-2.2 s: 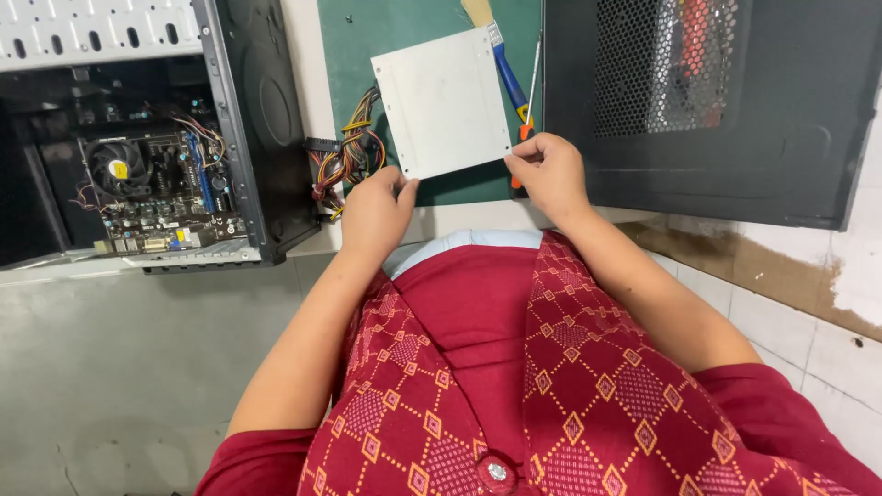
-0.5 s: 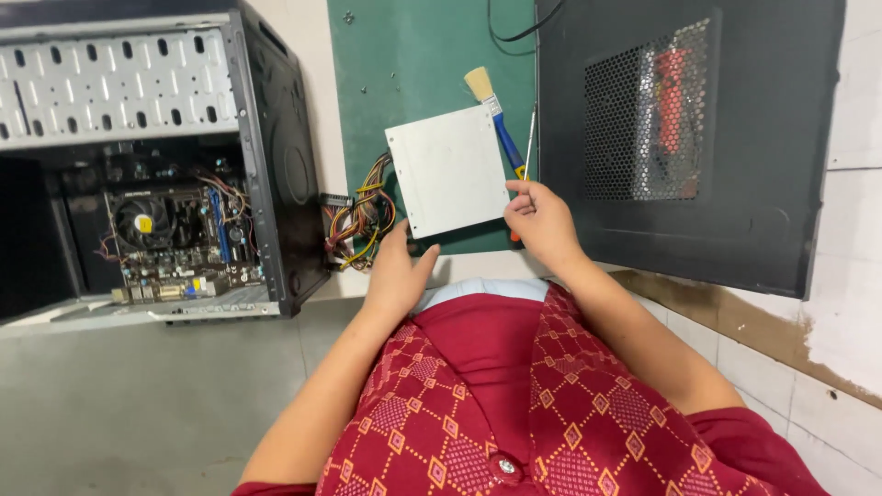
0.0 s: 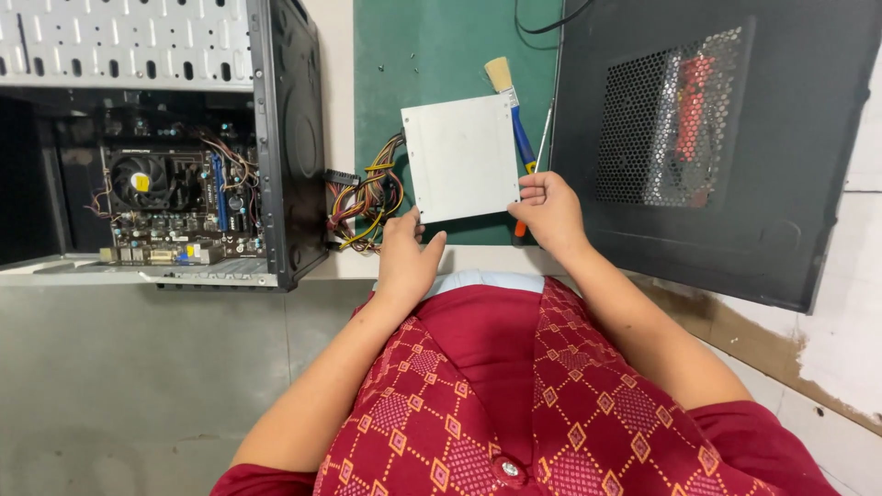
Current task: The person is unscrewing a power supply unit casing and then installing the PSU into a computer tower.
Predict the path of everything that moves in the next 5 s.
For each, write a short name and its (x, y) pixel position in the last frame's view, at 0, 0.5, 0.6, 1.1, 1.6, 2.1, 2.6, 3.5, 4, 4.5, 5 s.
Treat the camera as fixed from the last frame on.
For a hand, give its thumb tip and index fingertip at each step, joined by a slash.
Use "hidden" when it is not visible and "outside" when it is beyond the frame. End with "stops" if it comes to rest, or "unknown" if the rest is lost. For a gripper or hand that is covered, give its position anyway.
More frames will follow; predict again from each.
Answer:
grey power supply unit with cables: (460, 158) (455, 162) (455, 163) (454, 168) (457, 167) (458, 165) (458, 162) (459, 157) (461, 152) (494, 137) (474, 119)
left hand: (440, 233)/(414, 213) (438, 236)/(408, 217) (435, 238)/(408, 220) (446, 231)/(411, 227) (449, 229)/(415, 235) (446, 224)/(411, 220) (442, 222)/(411, 219) (482, 222)/(496, 140) (482, 220)/(496, 141) (501, 163)/(513, 85) (492, 133)/(493, 60)
right hand: (513, 210)/(523, 186) (505, 212)/(521, 187) (504, 212)/(521, 188) (503, 213)/(520, 194) (497, 216)/(518, 199) (492, 210)/(511, 184) (495, 207)/(510, 189) (498, 205)/(511, 201) (517, 212)/(513, 186) (499, 206)/(509, 182) (493, 149)/(514, 119)

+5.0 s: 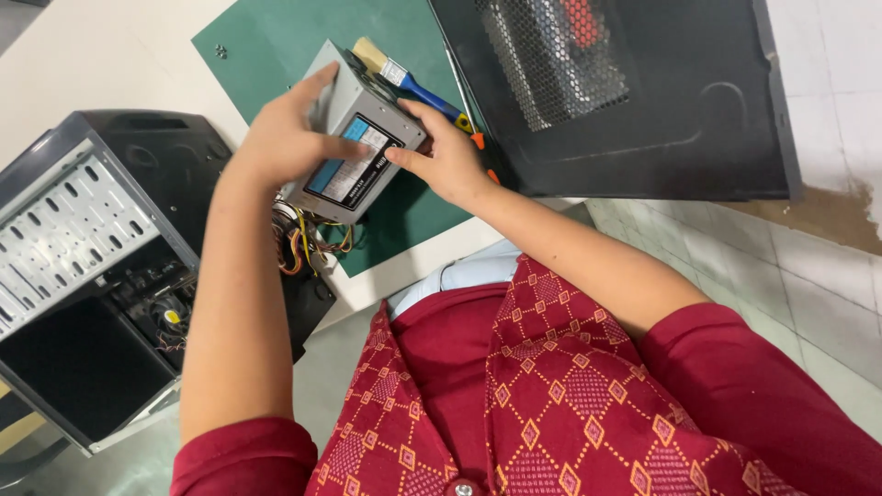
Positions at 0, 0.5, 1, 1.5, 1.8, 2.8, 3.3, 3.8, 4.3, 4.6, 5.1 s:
grey power supply unit with cables: (351, 135) (327, 123) (324, 120) (319, 114) (317, 113) (319, 114) (304, 125) (311, 133) (359, 151) (369, 154) (360, 164)
left hand: (360, 150)/(332, 65) (351, 114)/(309, 60) (356, 121)/(316, 75) (357, 118)/(299, 54) (357, 115)/(300, 103) (360, 120)/(300, 64) (331, 170)/(266, 102) (334, 182)/(286, 120) (384, 195)/(385, 173) (414, 214)/(398, 177) (352, 220)/(292, 188)
right hand: (388, 151)/(400, 100) (367, 149)/(380, 85) (363, 146)/(374, 88) (355, 137)/(373, 90) (350, 138)/(370, 91) (349, 132)/(367, 83) (378, 168)/(351, 38) (376, 136)/(310, 94) (430, 187)/(425, 139) (458, 174)/(438, 147) (346, 158)/(389, 178)

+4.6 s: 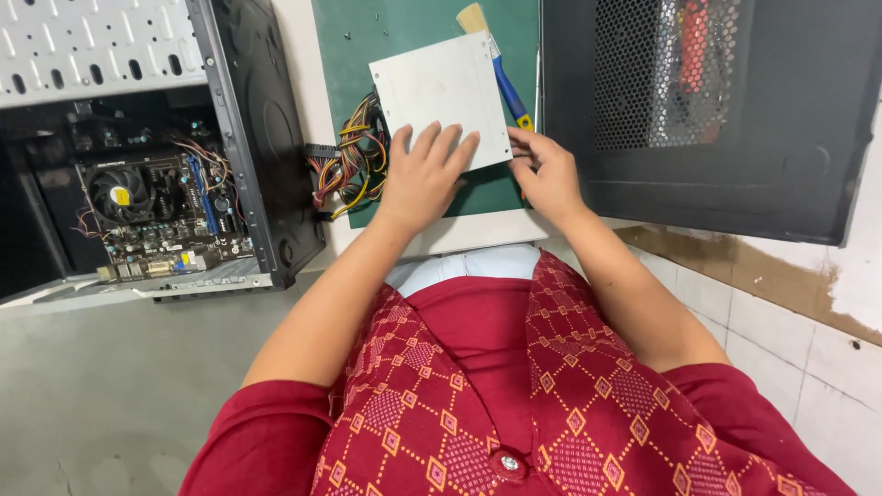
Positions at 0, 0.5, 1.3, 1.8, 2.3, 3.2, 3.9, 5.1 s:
left hand: (458, 181)/(476, 135) (408, 159)/(365, 102) (386, 104)/(364, 105) (383, 26)/(376, 12) outside (390, 7)/(383, 7) (411, 37)/(381, 37) outside
right hand: (511, 160)/(508, 128) (439, 95)/(472, 131) (528, 153)/(531, 136) (535, 199)/(535, 178) (534, 204)/(531, 187) (532, 207)/(530, 174) (534, 208)/(529, 183) (532, 194)/(536, 173)

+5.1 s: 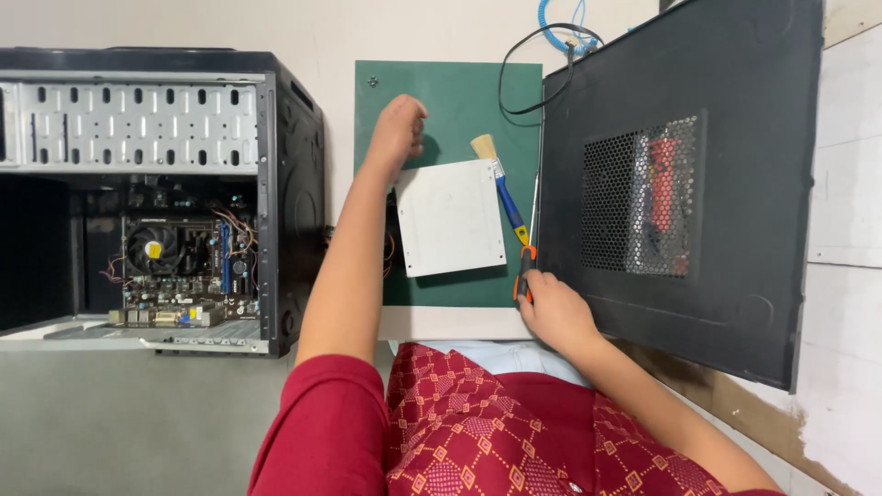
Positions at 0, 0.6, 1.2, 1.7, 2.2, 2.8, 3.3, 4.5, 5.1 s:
orange and black screwdriver: (529, 251) (531, 256) (555, 302) (537, 326) (540, 327) (543, 328) (541, 328) (564, 301) (539, 280)
small silver screw: hidden (445, 235) (442, 236) (444, 254) (444, 258) (448, 260) (441, 260) (487, 282) (466, 267)
left hand: (420, 111)/(426, 115) (447, 229)/(445, 227) (438, 235)/(442, 235) (440, 246)/(443, 251) (440, 253)/(443, 256) (447, 254)/(446, 260) (446, 251)/(443, 257) (492, 271)/(500, 231) (494, 265)/(496, 242)
right hand: (521, 300)/(527, 281) (520, 294)/(543, 261) (584, 359)/(577, 312) (567, 366)/(560, 333) (573, 366)/(567, 334) (576, 370)/(570, 335) (576, 369)/(576, 337) (610, 307)/(644, 301) (580, 279)/(612, 275)

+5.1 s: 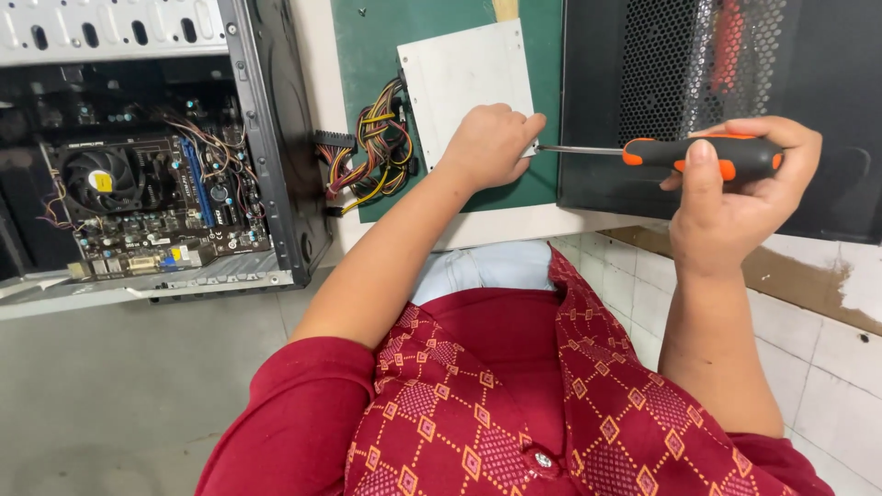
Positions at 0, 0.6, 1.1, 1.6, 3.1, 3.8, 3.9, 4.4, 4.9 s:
orange and black screwdriver: (635, 152) (627, 145) (621, 148) (614, 152) (601, 147) (597, 145) (594, 141) (603, 136) (623, 143)
small silver screw: (539, 147) (533, 140) (529, 139) (527, 141) (524, 141) (521, 137) (519, 136) (521, 139) (531, 140)
right hand: (705, 140)/(742, 131) (695, 132)/(729, 124) (689, 137)/(722, 133) (677, 146)/(712, 139) (660, 164)/(659, 143) (641, 181)/(653, 135) (653, 159)/(629, 144) (662, 151)/(657, 111) (681, 120)/(709, 135)

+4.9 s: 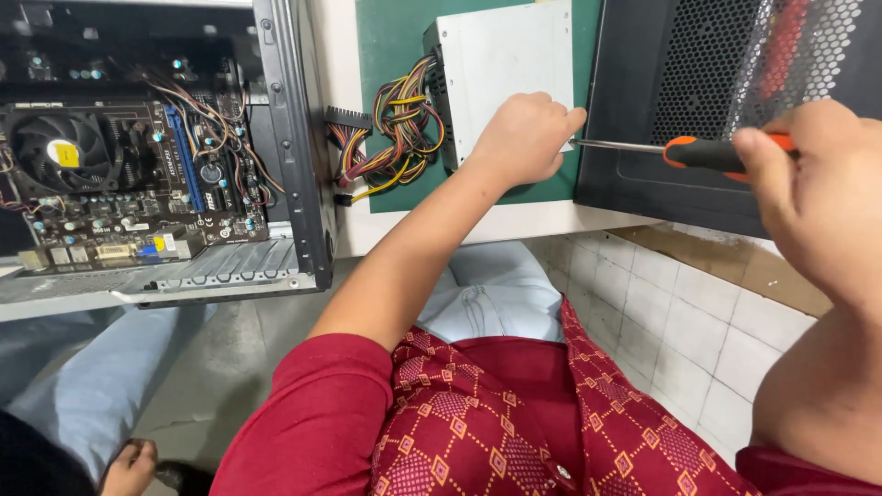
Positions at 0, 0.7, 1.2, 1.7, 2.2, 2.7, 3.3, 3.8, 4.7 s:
orange and black screwdriver: (675, 152) (670, 155) (681, 147) (681, 151) (682, 150) (687, 147) (695, 151) (698, 143) (709, 203)
small silver screw: (573, 141) (573, 143) (577, 142) (589, 148) (592, 147) (590, 147) (590, 149) (592, 142) (584, 152)
left hand: (546, 144)/(557, 132) (549, 145)/(558, 132) (554, 161)/(554, 130) (503, 169)/(492, 122) (482, 169)/(475, 111) (479, 170)/(473, 113) (502, 135)/(479, 118) (478, 158)/(487, 121) (469, 147)/(477, 144)
right hand: (747, 134)/(769, 151) (765, 123)/(787, 179) (748, 181)/(778, 95) (710, 137)/(763, 139) (717, 146)/(705, 145) (734, 154)/(718, 148) (778, 101)/(794, 143) (755, 160)/(727, 133) (840, 205)/(814, 205)

